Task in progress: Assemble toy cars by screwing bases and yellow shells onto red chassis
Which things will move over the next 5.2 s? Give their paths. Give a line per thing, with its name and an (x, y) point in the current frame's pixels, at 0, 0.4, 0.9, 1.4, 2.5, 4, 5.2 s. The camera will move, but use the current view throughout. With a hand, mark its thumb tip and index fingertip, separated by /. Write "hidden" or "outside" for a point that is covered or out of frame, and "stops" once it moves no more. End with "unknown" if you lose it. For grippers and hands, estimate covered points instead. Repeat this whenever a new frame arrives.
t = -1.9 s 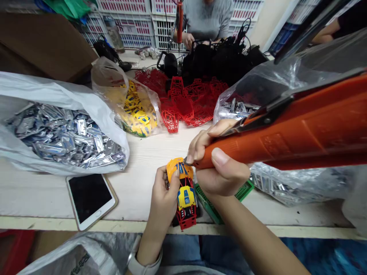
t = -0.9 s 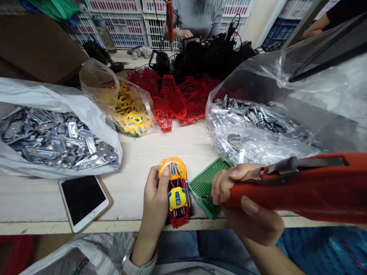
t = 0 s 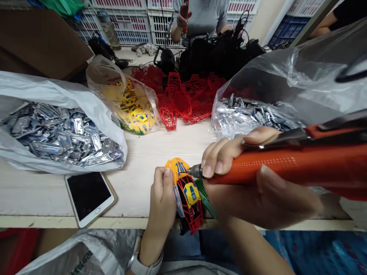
orange electric screwdriver: (296, 171) (282, 155) (285, 147) (287, 146) outside stops
yellow and red toy car: (186, 195) (185, 195) (185, 195) (184, 195) (162, 187) outside hidden
black toy car base: hidden hidden hidden hidden hidden (136, 201) (170, 149)
left hand: (167, 166)/(171, 181) (167, 166)/(171, 181) (167, 166)/(171, 181) (166, 166)/(170, 182) (167, 201)/(150, 176) outside (171, 159)/(170, 144)

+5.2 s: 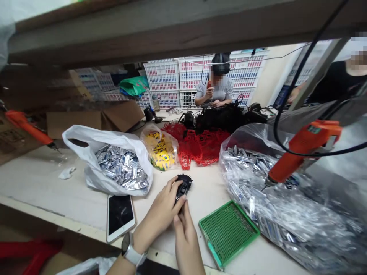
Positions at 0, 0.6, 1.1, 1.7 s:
green and white woven sack: (92, 267) outside outside outside
left hand: (182, 194)/(183, 181) outside outside outside
right hand: (174, 215)/(180, 200) outside unknown

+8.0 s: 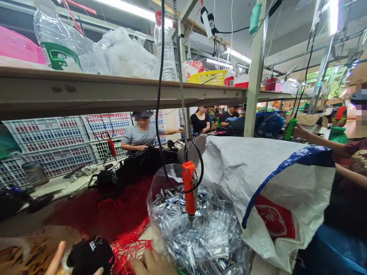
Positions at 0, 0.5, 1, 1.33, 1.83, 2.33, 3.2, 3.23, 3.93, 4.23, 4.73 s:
black toy car base: hidden hidden (116, 269) (108, 266) outside outside (123, 260) (123, 258) outside outside (128, 268)
red lattice chassis: hidden hidden (149, 219) (141, 231) (147, 240) outside hidden hidden outside outside outside
red lattice chassis: hidden hidden (139, 222) (131, 227) (132, 254) outside stops
right hand: outside/(129, 268) outside/(128, 262) (146, 241)/(148, 219) (137, 254)/(140, 220) (141, 241)/(144, 229) outside unknown

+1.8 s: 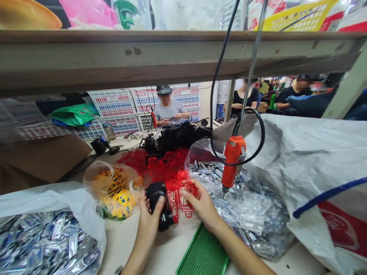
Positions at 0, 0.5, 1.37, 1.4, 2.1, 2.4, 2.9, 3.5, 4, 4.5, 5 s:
black toy car base: (159, 205) (155, 254) (168, 198) (168, 197) (174, 213) (175, 221) (172, 204) (165, 208) (166, 209) (164, 206) (155, 201)
red lattice chassis: (185, 192) (186, 231) hidden hidden (180, 214) (177, 223) (169, 208) (157, 209) (159, 210) (161, 209) (157, 205)
red lattice chassis: (173, 197) (150, 200) stops
small silver side panel: hidden hidden hidden hidden hidden hidden hidden hidden (176, 183) (174, 201) (169, 242)
left hand: (164, 195)/(155, 191) (166, 213)/(171, 228) (166, 200)/(168, 193) (166, 200)/(168, 193) (168, 204)/(171, 193) (181, 217)/(172, 197) (180, 213)/(161, 193) (160, 196)/(153, 182) (156, 193)/(155, 183) (160, 197)/(149, 189) (149, 190)/(139, 195)
right hand: (181, 191)/(182, 185) (180, 216)/(180, 219) unknown

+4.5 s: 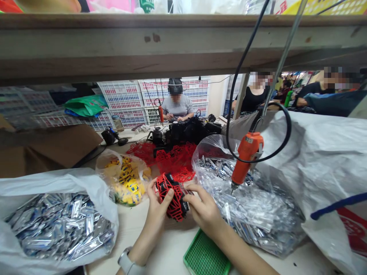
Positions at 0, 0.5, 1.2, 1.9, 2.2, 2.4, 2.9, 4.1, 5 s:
orange electric screwdriver: (247, 159) (247, 159) (247, 159) (247, 159) (247, 159) (247, 159) (247, 159) (247, 159) (247, 168)
black toy car base: (173, 196) (164, 191) (180, 207) (153, 193) (158, 196) (161, 198) (172, 202) (169, 201) outside
red lattice chassis: (170, 199) (166, 195) (175, 211) (149, 196) (155, 198) (157, 201) (171, 209) (164, 203) outside
small silver side panel: (185, 192) (180, 229) (180, 229) (170, 230) (174, 225) (180, 199) (178, 198) (176, 203) (181, 242)
left hand: (170, 187)/(158, 180) (159, 181)/(148, 184) (183, 220)/(177, 185) (152, 176)/(149, 178) (153, 177)/(153, 181) (159, 178)/(156, 181) (166, 186)/(165, 185) (173, 193)/(163, 187) (178, 263)/(183, 265)
right hand: (191, 198)/(181, 200) (191, 195)/(183, 195) (181, 200)/(180, 197) (174, 236)/(169, 229) (176, 227)/(176, 224) (177, 200)/(184, 199) (176, 196)/(178, 193) (170, 211)/(171, 197) (238, 194)/(230, 182)

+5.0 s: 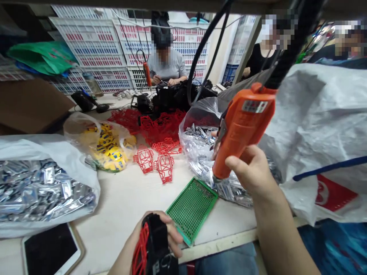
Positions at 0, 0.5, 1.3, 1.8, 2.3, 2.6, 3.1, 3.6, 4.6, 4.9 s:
orange electric screwdriver: (242, 128) (247, 172) (217, 188) (217, 191) (217, 196) (203, 196) (194, 193) (196, 190) (212, 193) (208, 199)
black toy car base: (158, 246) (163, 227) (146, 224) (149, 224) (151, 223) (151, 224) (151, 224) (150, 225) (153, 223) (154, 224)
red lattice chassis: (141, 249) (151, 227) (132, 229) (137, 230) (140, 229) stops
small silver side panel: (159, 205) (161, 229) (144, 223) (147, 223) (149, 223) (150, 223) stops
left hand: (155, 221)/(163, 220) (167, 229)/(160, 197) (147, 208)/(131, 200) (149, 209)/(135, 200) (149, 210)/(135, 200) (148, 210)/(135, 200) (149, 212)/(135, 202) (148, 209)/(134, 202) (151, 211)/(135, 203) (151, 211)/(135, 202)
right hand: (226, 158)/(219, 147) (211, 182)/(212, 176) (187, 204)/(186, 195) (185, 207)/(185, 198) (196, 202)/(198, 194) (192, 207)/(190, 199) (179, 205)/(182, 195) (176, 205)/(180, 196) (187, 208)/(185, 201) (200, 204)/(197, 196)

